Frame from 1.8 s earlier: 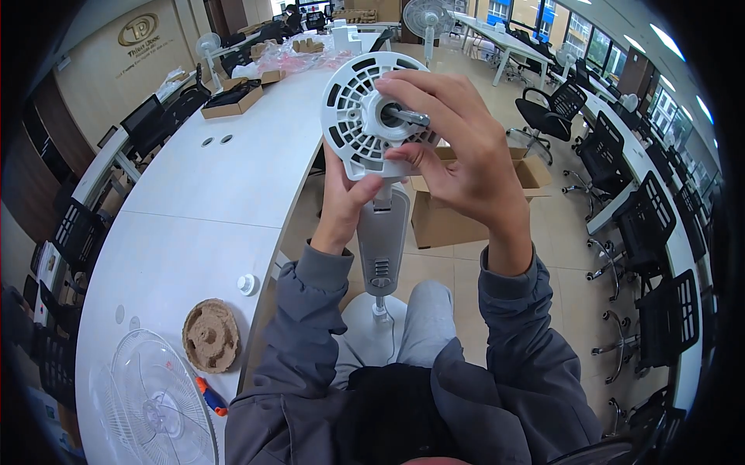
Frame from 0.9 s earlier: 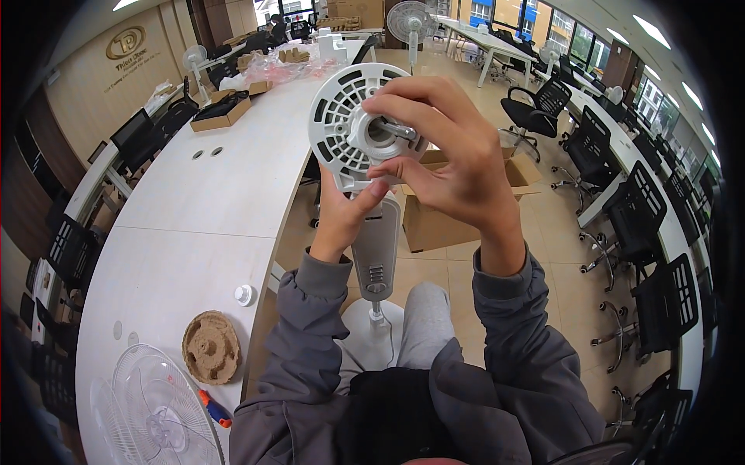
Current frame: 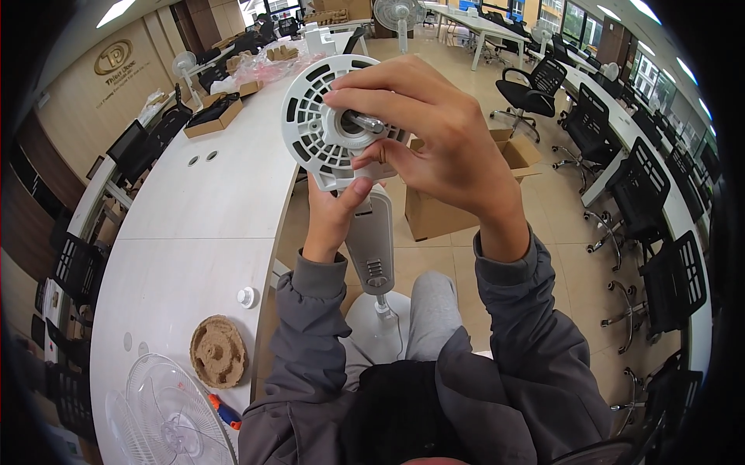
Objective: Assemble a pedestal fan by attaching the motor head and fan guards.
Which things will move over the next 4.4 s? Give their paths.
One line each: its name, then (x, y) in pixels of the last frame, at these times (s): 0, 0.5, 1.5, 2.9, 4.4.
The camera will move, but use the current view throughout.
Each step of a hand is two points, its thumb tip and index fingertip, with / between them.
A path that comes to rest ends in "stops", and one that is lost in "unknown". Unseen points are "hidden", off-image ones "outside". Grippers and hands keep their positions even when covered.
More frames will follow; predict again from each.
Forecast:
left hand: (368, 180)/(347, 138) (365, 182)/(346, 149) (363, 183)/(342, 141) (306, 130)/(339, 109) (337, 132)/(348, 120)
right hand: (379, 135)/(337, 98) (341, 161)/(344, 94) (324, 150)/(371, 100) (362, 149)/(373, 87) (371, 149)/(386, 109)

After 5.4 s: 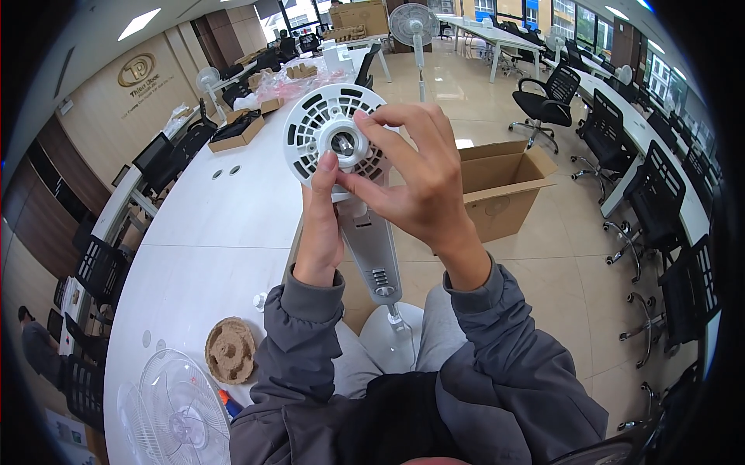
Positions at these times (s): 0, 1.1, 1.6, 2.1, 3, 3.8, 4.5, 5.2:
left hand: (324, 152)/(342, 137) (312, 145)/(343, 134) (299, 149)/(340, 131) (295, 153)/(333, 133) (275, 163)/(332, 140) stops
right hand: (360, 172)/(362, 120) (346, 172)/(354, 117) (363, 179)/(371, 134) (376, 179)/(382, 131) (394, 184)/(416, 197) (383, 166)/(389, 147) (378, 175)/(382, 146) (389, 168)/(410, 186)

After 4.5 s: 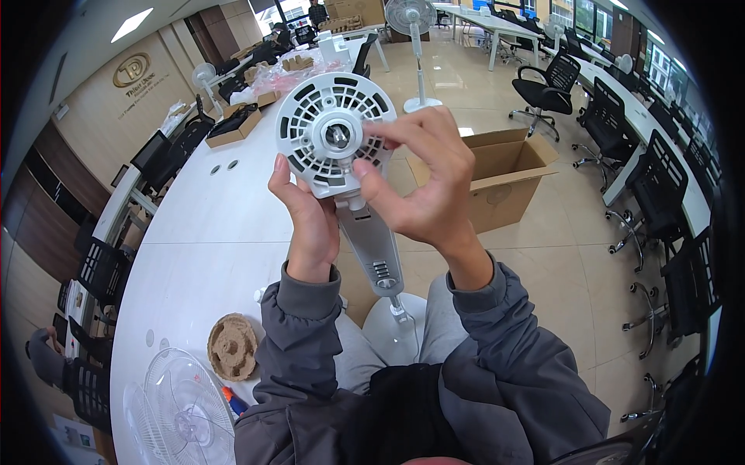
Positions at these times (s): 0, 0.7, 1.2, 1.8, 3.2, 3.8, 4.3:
left hand: (269, 156)/(330, 133) (266, 160)/(333, 137) (268, 158)/(336, 137) (278, 165)/(334, 143) (380, 188)/(345, 161) (369, 184)/(337, 157) (359, 190)/(332, 161)
right hand: (374, 165)/(378, 135) (386, 158)/(408, 176) (388, 168)/(396, 142) (337, 166)/(331, 101) (338, 163)/(348, 104) (336, 162)/(349, 101) (373, 168)/(379, 94)

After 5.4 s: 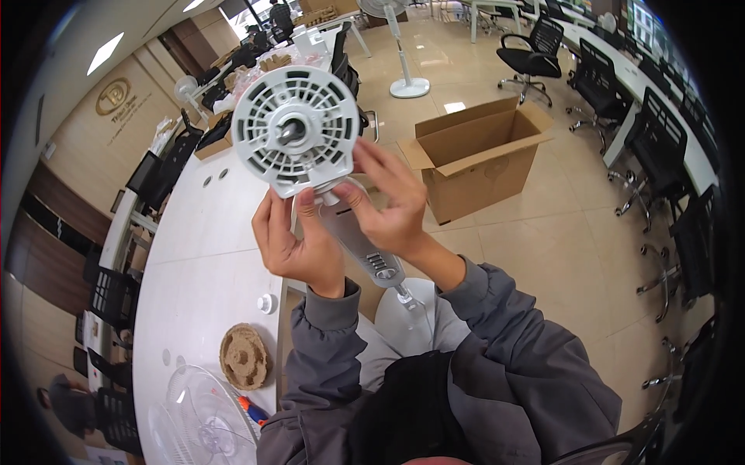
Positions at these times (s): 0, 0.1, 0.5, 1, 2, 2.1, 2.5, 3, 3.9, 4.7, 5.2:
white pedestal fan with motor head: (306, 174) (302, 178) (287, 171) (281, 176) (307, 184) (315, 181) (322, 174) (332, 177) (322, 173) (335, 178) (333, 177)
white plastic locking nut: (292, 129) (287, 132) (263, 139) (245, 153) (292, 134) (294, 134) (288, 128) (295, 135) stops
left hand: (304, 190)/(280, 181) (299, 192)/(280, 185) (274, 197)/(275, 191) (210, 171)/(225, 141) (280, 205)/(304, 148) (310, 198)/(321, 150) (371, 191)/(333, 140) (368, 186)/(321, 145) (315, 179)/(321, 139) (311, 183)/(337, 151) (325, 182)/(324, 142)
right hand: (340, 186)/(353, 140) (339, 185)/(351, 152) (325, 187)/(340, 160) (324, 137)/(317, 82) (300, 168)/(271, 114) (300, 168)/(270, 112) (301, 159)/(264, 105) (299, 167)/(275, 101) (312, 156)/(299, 103) (302, 157)/(294, 109) (297, 154)/(297, 104)

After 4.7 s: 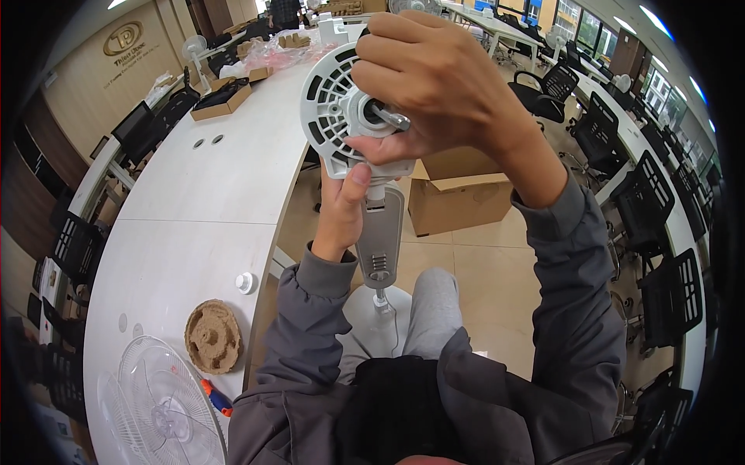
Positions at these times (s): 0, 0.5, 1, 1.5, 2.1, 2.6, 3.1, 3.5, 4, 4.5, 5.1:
white pedestal fan with motor head: (372, 165) (369, 164) (363, 156) (362, 155) (361, 157) (363, 152) (365, 148) (360, 148) (355, 150) stops
white plastic locking nut: (372, 110) (373, 109) (365, 113) (367, 112) (365, 109) (367, 104) (368, 100) (365, 102) (353, 104) stops
left hand: (356, 162)/(374, 140) (366, 166)/(363, 127) (365, 169)/(370, 142) (342, 167)/(365, 140) (314, 166)/(350, 129) (345, 171)/(320, 148) (322, 150)/(307, 131) (313, 112)/(327, 80) (306, 114)/(340, 90) (305, 117)/(333, 89) (299, 114)/(329, 90)
right hand: (361, 134)/(379, 82) (357, 128)/(384, 79) (391, 148)/(435, 54) (386, 136)/(370, 89) (388, 130)/(393, 65) (407, 124)/(417, 78) (412, 97)/(383, 65) (402, 91)/(359, 76) (391, 94)/(358, 66) (392, 96)/(360, 69) (397, 107)/(360, 70)

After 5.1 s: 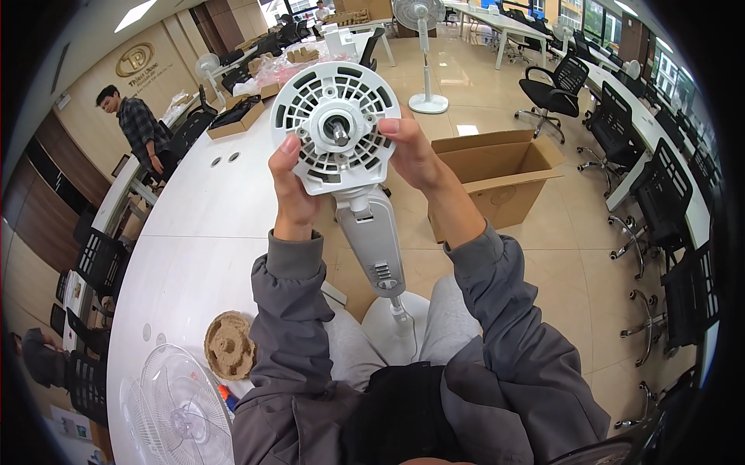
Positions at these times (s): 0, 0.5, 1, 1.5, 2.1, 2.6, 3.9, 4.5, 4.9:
white pedestal fan with motor head: (342, 171) (345, 168) (346, 169) (347, 173) (348, 175) (350, 172) (330, 178) (318, 176) (328, 162)
white plastic locking nut: (336, 127) (340, 122) (344, 123) (347, 128) (349, 128) (351, 126) (317, 139) (295, 145) (286, 146)
left hand: (287, 140)/(319, 111) (288, 131)/(318, 103) (295, 137)/(320, 103) (298, 144)/(324, 109) (293, 144)/(322, 112) (294, 141)/(322, 110) (267, 156)/(306, 124) (241, 142)/(276, 109) (246, 127)/(239, 101)
right hand: (379, 123)/(347, 88) (384, 100)/(341, 93) (387, 106)/(345, 95) (387, 114)/(346, 98) (386, 117)/(346, 98) (384, 122)/(345, 101) (360, 135)/(350, 82) (350, 156)/(359, 82) (365, 160)/(362, 91)

